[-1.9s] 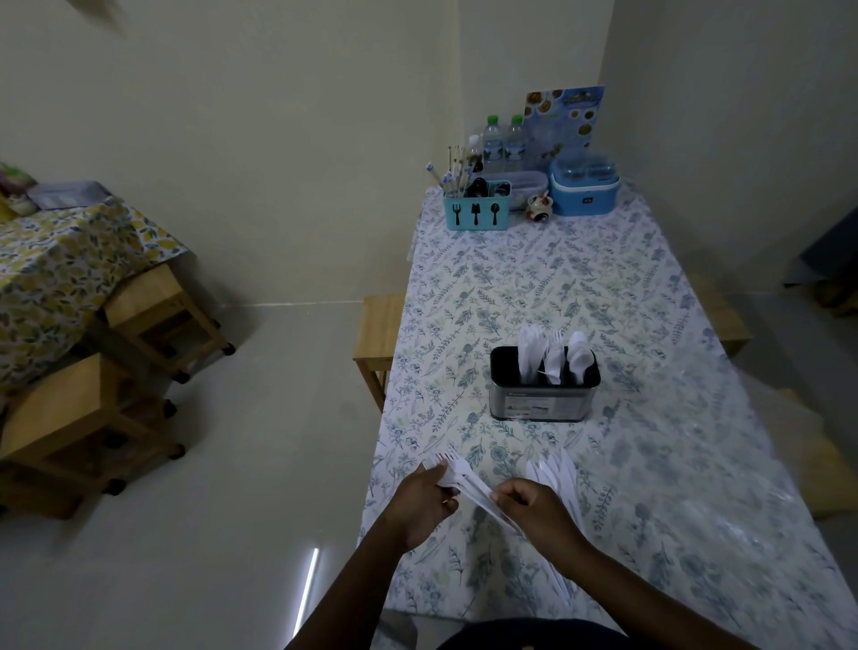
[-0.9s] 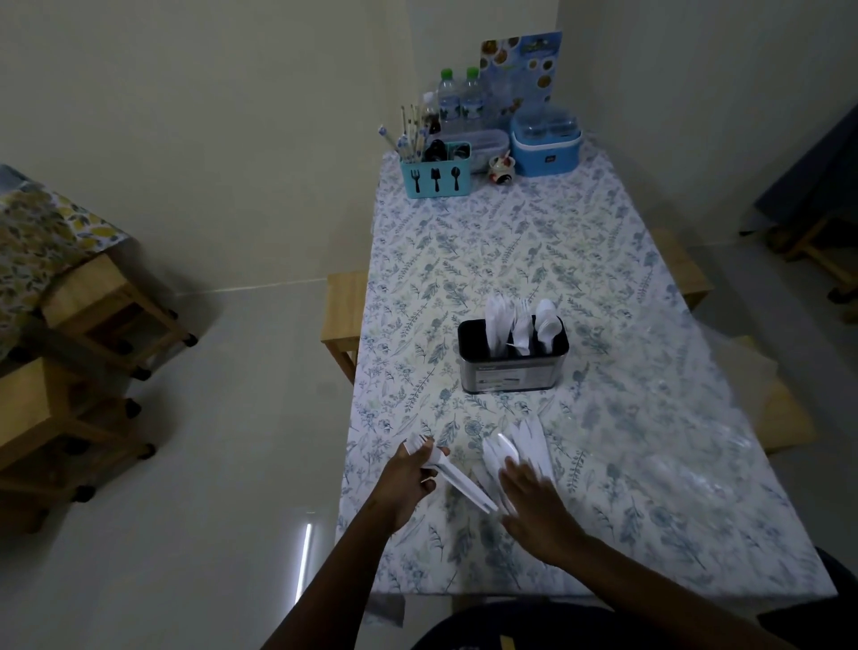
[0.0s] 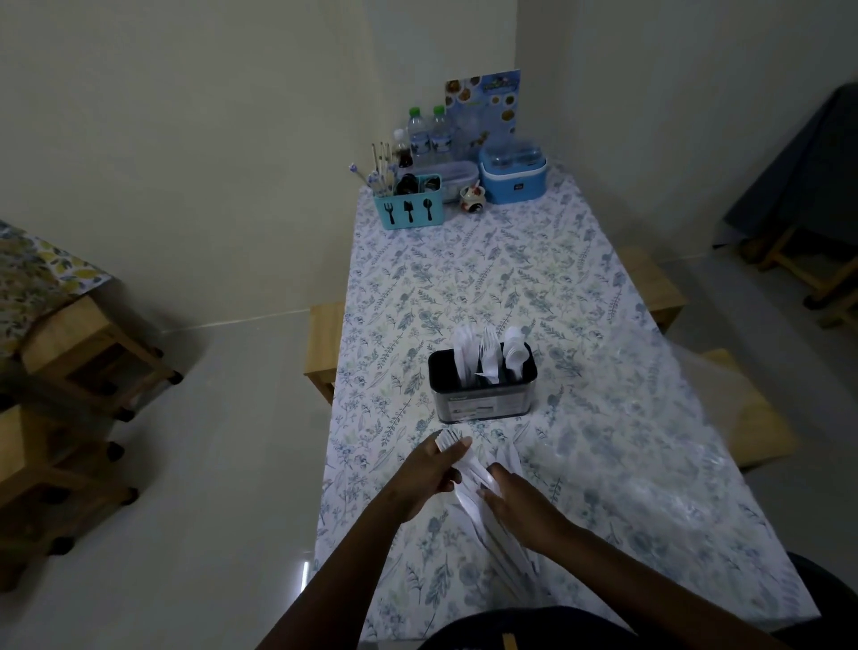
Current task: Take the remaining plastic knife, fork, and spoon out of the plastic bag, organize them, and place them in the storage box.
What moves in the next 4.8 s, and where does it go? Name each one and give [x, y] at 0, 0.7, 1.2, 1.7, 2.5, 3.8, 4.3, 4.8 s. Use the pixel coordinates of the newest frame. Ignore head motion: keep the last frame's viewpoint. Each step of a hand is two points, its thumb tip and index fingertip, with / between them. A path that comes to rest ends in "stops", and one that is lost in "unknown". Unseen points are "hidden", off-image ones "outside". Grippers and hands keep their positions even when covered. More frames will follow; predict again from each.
bunch of white plastic forks: [468, 462] [475, 350] [494, 357] stops
bunch of white plastic knives: [492, 525] [492, 525] [492, 525] [492, 525] [492, 519] [475, 488] [461, 487] [435, 495]
left hand: [470, 439]/[469, 450] [465, 322]/[462, 333] [502, 348]/[501, 352] [498, 385]/[492, 354] [475, 504]/[475, 490] [479, 462]/[482, 469] [462, 462]/[465, 467] [413, 464]/[412, 465]
right hand: [476, 487]/[482, 484] [502, 452]/[505, 435] [507, 457]/[508, 451] [510, 467]/[511, 458] [505, 533]/[513, 508] [488, 513]/[483, 499] [481, 523]/[487, 528] [488, 567]/[508, 520]

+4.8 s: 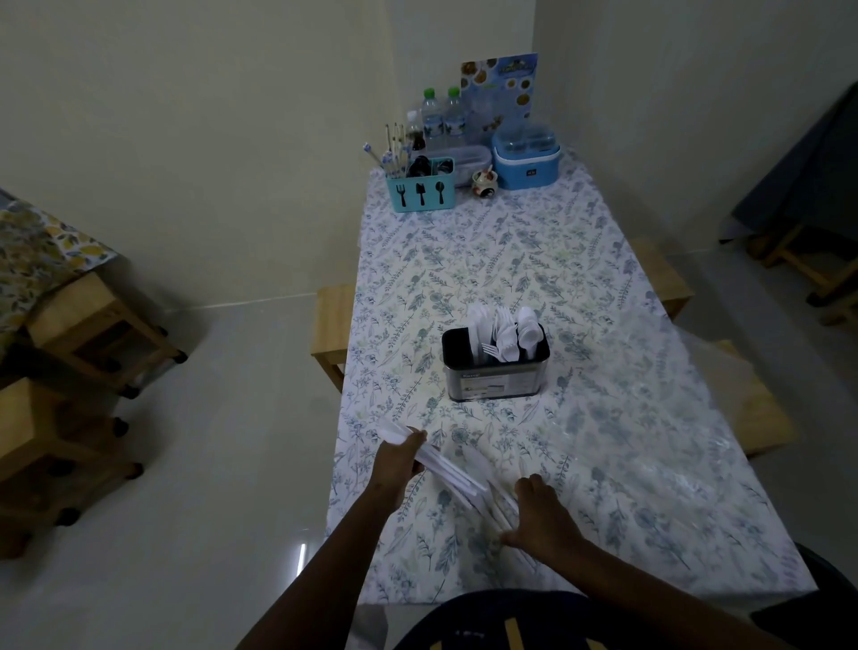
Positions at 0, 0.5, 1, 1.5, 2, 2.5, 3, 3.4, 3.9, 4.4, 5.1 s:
bunch of white plastic knives: [445, 469] [434, 474] [448, 481] [454, 471] [447, 462] [446, 447] [440, 436] [454, 434] [442, 424] [452, 420] [454, 423]
left hand: [426, 437]/[424, 438] [423, 447]/[422, 449] [434, 448]/[440, 453] [446, 440]/[459, 443] [451, 442]/[457, 439] [445, 425]/[447, 424] [443, 398]/[438, 409] [462, 401]/[461, 415] [438, 380]/[445, 400] [465, 388]/[465, 413] [485, 416]/[472, 418]
right hand: [497, 537]/[516, 494] [521, 511]/[512, 499] [482, 493]/[486, 498] [479, 492]/[482, 490] [466, 486]/[467, 481] [447, 494]/[460, 485] [469, 456]/[460, 474] [496, 448]/[464, 463] [496, 448]/[463, 474] [501, 438]/[467, 455] [486, 435]/[466, 444]

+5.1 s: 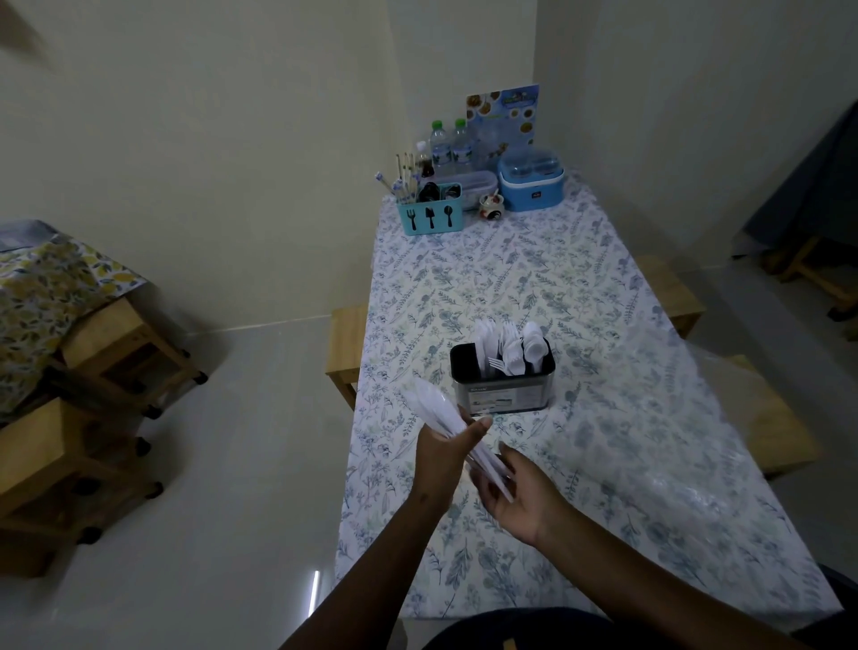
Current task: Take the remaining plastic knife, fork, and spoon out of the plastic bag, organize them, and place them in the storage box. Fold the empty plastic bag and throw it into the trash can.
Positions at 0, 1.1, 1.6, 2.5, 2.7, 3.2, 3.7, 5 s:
bunch of white plastic knives: [461, 433] [449, 363] [462, 340] [481, 348] stops
clear plastic bag: [669, 472] [669, 472] [669, 472] [669, 472] [669, 472] [642, 469] [622, 482] [590, 466]
left hand: [490, 425]/[477, 427] [457, 350]/[449, 355] [464, 326]/[459, 340] [499, 369]/[474, 351] [490, 387]/[474, 371] [570, 483]/[550, 464] [586, 475]/[586, 483] [589, 522]/[581, 452]
right hand: [493, 445]/[474, 455] [516, 413]/[497, 424] [522, 416]/[510, 422] [535, 426]/[529, 428] [550, 446]/[547, 446] [648, 525]/[634, 492] [614, 507]/[601, 503] [671, 463]/[666, 449]

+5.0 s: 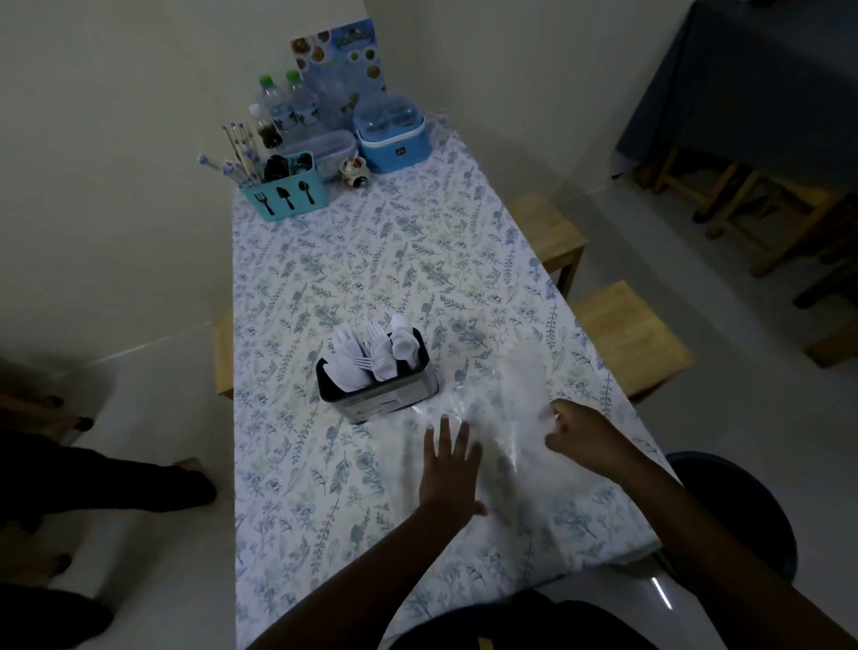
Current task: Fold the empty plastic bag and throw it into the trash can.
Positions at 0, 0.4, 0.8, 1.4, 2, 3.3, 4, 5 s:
clear plastic bag: [489, 442] [461, 471] [468, 477] [468, 493] [481, 486] [480, 469] [476, 474] [740, 516]
left hand: [489, 507]/[474, 437] [489, 476]/[487, 466] [449, 421]/[456, 417] [437, 441]/[446, 438] [450, 497]/[426, 455] [427, 460]/[413, 421] [448, 503]/[407, 472] [660, 481]/[655, 456]
right hand: [548, 439]/[543, 423] [480, 482]/[470, 437] [452, 517]/[458, 456] [492, 417]/[461, 387] [542, 434]/[548, 439] [532, 450]/[548, 454] [527, 457]/[542, 451] [802, 594]/[816, 563]

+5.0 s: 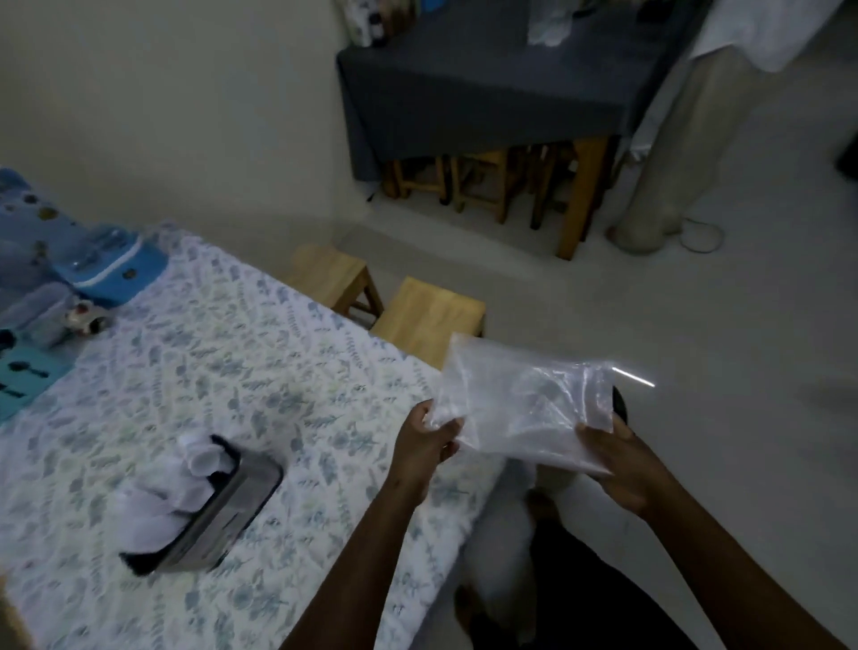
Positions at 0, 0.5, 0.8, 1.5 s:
clear plastic bag: [526, 403] [594, 376] [582, 394] [568, 424]
left hand: [461, 419]/[449, 403] [548, 370]/[537, 353] [544, 395]/[536, 388] [537, 421]/[535, 413]
right hand: [578, 428]/[576, 401] [633, 396]/[649, 393] [618, 413]/[616, 407] [575, 434]/[582, 437]

